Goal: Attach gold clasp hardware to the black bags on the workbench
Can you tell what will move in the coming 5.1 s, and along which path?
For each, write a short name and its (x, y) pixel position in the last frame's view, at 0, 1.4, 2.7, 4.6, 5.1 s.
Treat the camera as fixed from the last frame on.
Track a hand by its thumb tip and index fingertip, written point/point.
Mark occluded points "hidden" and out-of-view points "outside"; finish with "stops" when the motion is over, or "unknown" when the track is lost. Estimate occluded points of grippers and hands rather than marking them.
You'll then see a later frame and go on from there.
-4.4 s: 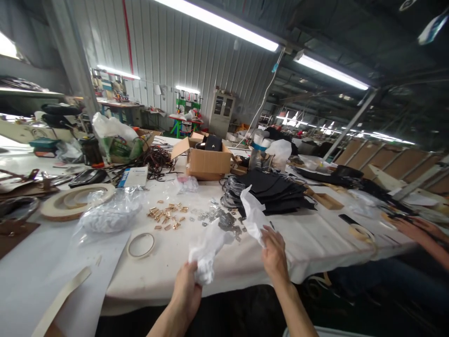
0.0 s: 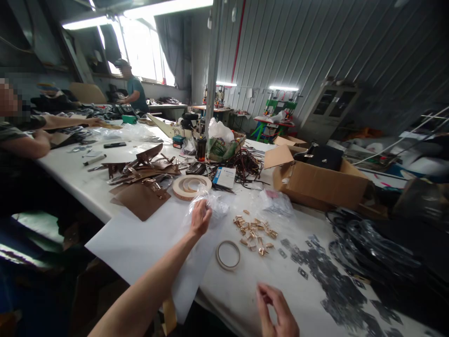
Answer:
white tissue paper packet: (201, 201) (254, 256) (290, 235) hidden (217, 173)
small white tissue scrap: hidden hidden hidden (253, 231) (305, 197)
left hand: (209, 208)/(210, 208) (232, 228)/(233, 217) (286, 257)/(273, 239) unknown

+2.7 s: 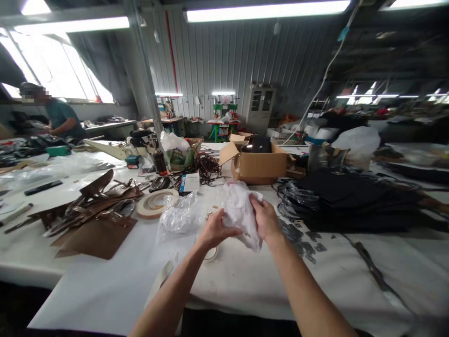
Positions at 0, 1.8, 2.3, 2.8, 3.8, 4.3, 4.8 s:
white tissue paper packet: (240, 212) hidden (175, 183) (260, 280) hidden hidden hidden
small white tissue scrap: hidden (221, 221) (238, 180) hidden hidden hidden hidden
right hand: (250, 194)/(247, 199) (229, 214)/(229, 214) (241, 165)/(242, 168) outside/(262, 282) unknown

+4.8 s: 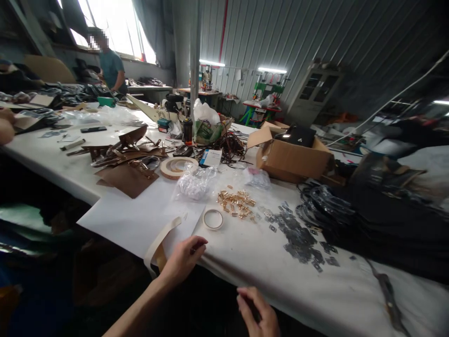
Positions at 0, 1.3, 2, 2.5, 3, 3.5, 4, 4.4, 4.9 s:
gold clasp: hidden hidden hidden hidden hidden (257, 208) (255, 224) (254, 234) (256, 234)
left hand: (205, 246)/(207, 244) (221, 235)/(223, 236) (223, 234)/(224, 236) (228, 230)/(228, 223) (220, 226)/(221, 228) (254, 220)/(257, 216) (258, 227)/(258, 224) (254, 237)/(255, 232) (255, 238)/(257, 233)
right hand: (241, 289)/(239, 283) (226, 237)/(223, 238) (228, 238)/(223, 238) (251, 249)/(248, 250) (270, 253)/(267, 252) (271, 251)/(269, 249) (271, 240)/(271, 238) (261, 239)/(260, 236) (260, 236)/(259, 233)

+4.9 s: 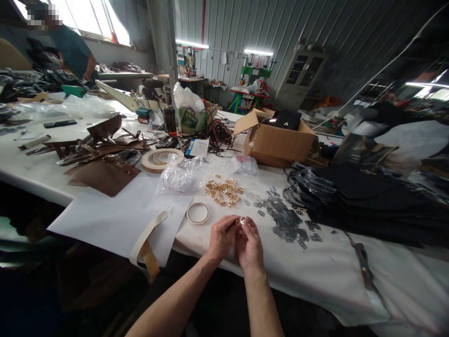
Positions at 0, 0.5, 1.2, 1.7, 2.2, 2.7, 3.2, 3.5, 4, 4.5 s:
gold clasp: (241, 221) (241, 224) (249, 229) (242, 233) (240, 230) (240, 235) (238, 236) (236, 234) (239, 240) (240, 240)
left hand: (240, 225)/(242, 221) (242, 227)/(243, 222) (248, 240)/(243, 224) (240, 237)/(242, 229) (237, 233)/(241, 229) (236, 238)/(241, 233) (238, 242)/(237, 238) (238, 239)/(233, 231) (239, 244)/(236, 239) (237, 241)/(234, 238)
right hand: (245, 223)/(245, 220) (245, 227)/(243, 221) (250, 232)/(246, 229) (240, 238)/(242, 232) (241, 239)/(245, 232) (242, 241)/(240, 236) stops

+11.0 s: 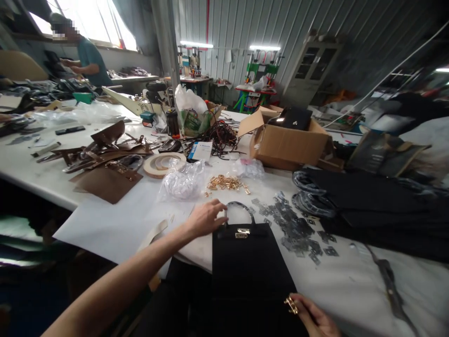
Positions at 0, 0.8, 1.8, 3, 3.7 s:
gold clasp: (290, 304) (258, 236) (243, 238) (245, 244) (245, 245)
black handbag with wrapped handle: (249, 271) (250, 293) (250, 292) (245, 286) (251, 288)
left hand: (227, 218)/(228, 209) (244, 254)/(248, 248) (244, 259)/(248, 248) (224, 238)/(225, 241) (226, 230)/(226, 243)
right hand: (293, 301)/(290, 297) (262, 236)/(258, 231) (246, 236)/(243, 236) (248, 243)/(242, 239) (249, 243)/(242, 238)

